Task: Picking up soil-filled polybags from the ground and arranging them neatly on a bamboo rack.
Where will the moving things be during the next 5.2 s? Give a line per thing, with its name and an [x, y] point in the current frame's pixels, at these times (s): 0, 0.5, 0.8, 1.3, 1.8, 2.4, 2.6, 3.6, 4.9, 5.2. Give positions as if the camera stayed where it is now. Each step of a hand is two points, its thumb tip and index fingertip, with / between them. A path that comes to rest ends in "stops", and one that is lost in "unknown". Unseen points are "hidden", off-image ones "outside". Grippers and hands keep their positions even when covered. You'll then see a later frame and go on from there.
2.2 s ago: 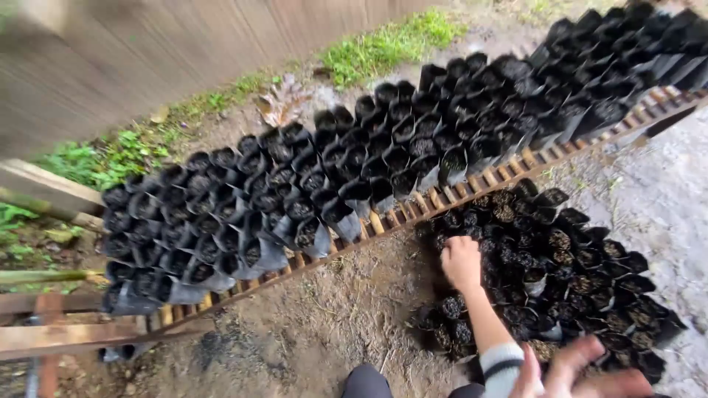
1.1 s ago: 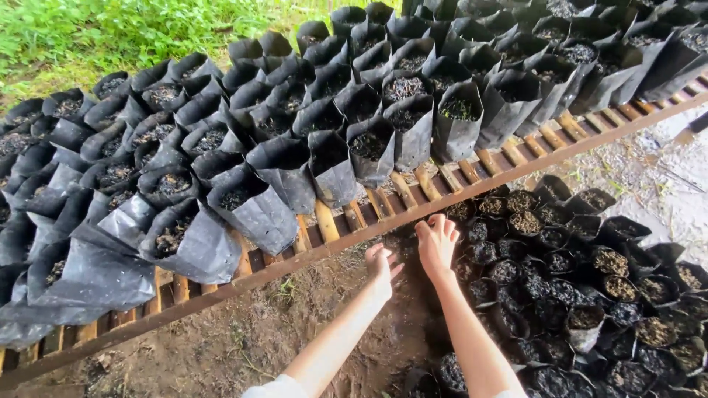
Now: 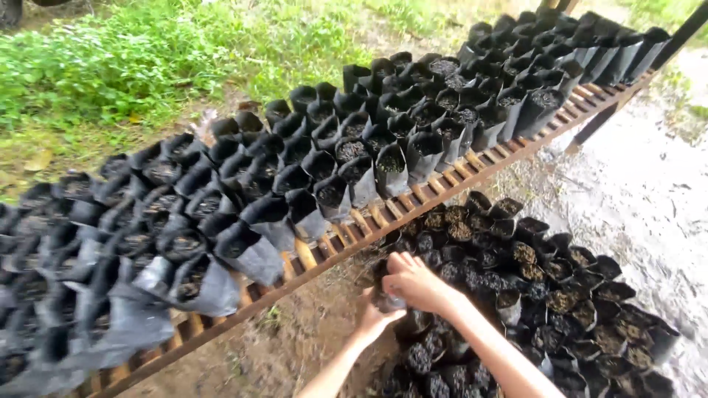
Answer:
black polybag with dark soil: [385, 290] [442, 133] hidden hidden hidden hidden hidden hidden hidden hidden
left hand: [406, 312]/[388, 286] [515, 232]/[435, 203] unknown
right hand: [390, 294]/[396, 297] [492, 130]/[521, 155] unknown

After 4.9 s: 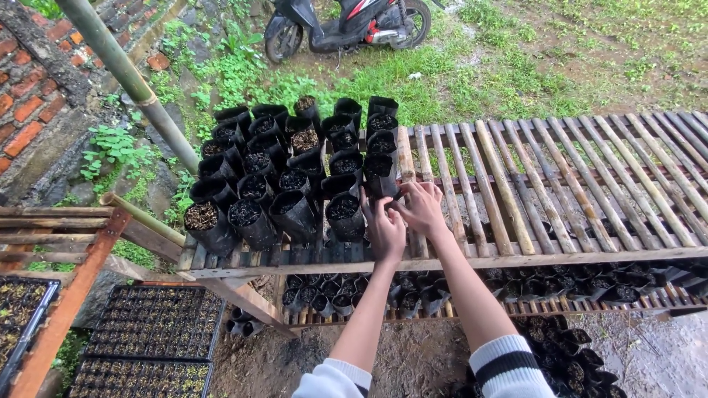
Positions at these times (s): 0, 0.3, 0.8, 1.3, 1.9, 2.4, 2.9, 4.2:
black polybag with dark soil: [381, 177] [379, 177] [392, 177] [380, 178] [379, 178] [379, 181] [380, 182] [397, 180]
left hand: [392, 209]/[392, 199] [395, 210]/[390, 200] [399, 214]/[392, 204] [394, 215]/[385, 201] [393, 216]/[385, 199] [395, 219]/[388, 198] [394, 220]/[382, 188] [398, 218]/[383, 196]
right hand: [393, 204]/[399, 189] [393, 206]/[397, 190] [395, 209]/[401, 194] [392, 198]/[395, 184] [392, 200]/[392, 175] [392, 201]/[395, 188] [394, 202]/[391, 184] [414, 217]/[430, 189]

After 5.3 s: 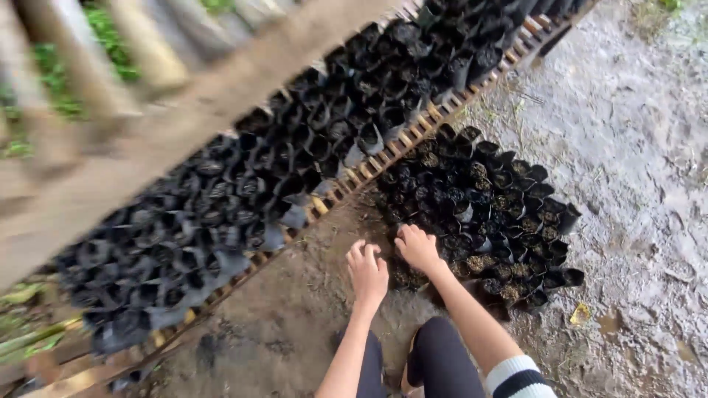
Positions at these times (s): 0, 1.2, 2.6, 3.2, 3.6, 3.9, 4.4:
black polybag with dark soil: [405, 256] [396, 256] outside outside outside outside outside
right hand: [394, 241]/[398, 236] [407, 265]/[409, 249] outside outside outside outside outside

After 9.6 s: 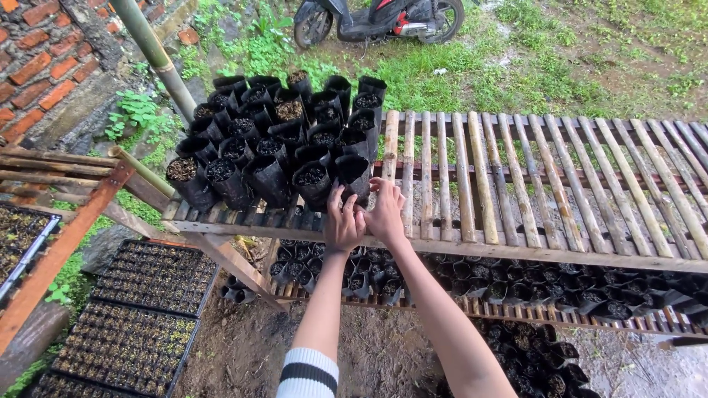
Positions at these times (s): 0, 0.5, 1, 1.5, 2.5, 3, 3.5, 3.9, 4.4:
black polybag with brown soil: hidden hidden hidden hidden [441, 392] [441, 392] [457, 381] [521, 380] [572, 266]
left hand: [358, 213]/[354, 195] [359, 214]/[356, 201] [387, 270]/[385, 262] [473, 353]/[479, 341] [438, 377]/[438, 376] [433, 384]/[431, 383] [450, 376]/[446, 377] [512, 368]/[504, 372] [561, 258]/[551, 267]
right hand: [355, 211]/[371, 182] [358, 210]/[378, 180] [419, 239]/[428, 231] [518, 357]/[525, 351] [465, 377]/[465, 373] [465, 373]/[465, 368] [468, 392]/[464, 376] [512, 393]/[530, 373] [531, 295]/[552, 275]

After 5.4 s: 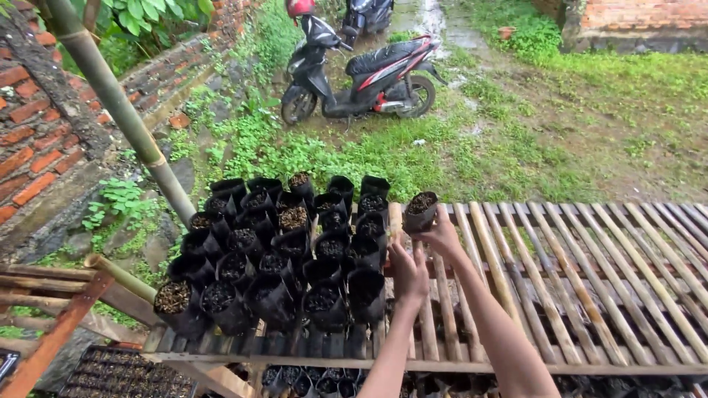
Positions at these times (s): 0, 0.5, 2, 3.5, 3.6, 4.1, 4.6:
black polybag with brown soil: [419, 212] [402, 203] [408, 201] [409, 202] [407, 201] [406, 203] [409, 207]
right hand: [411, 236]/[427, 209] [395, 224]/[413, 204] [394, 223]/[416, 204] [394, 222]/[422, 200] [395, 222]/[420, 201] [394, 222]/[420, 204] [398, 230]/[423, 206]

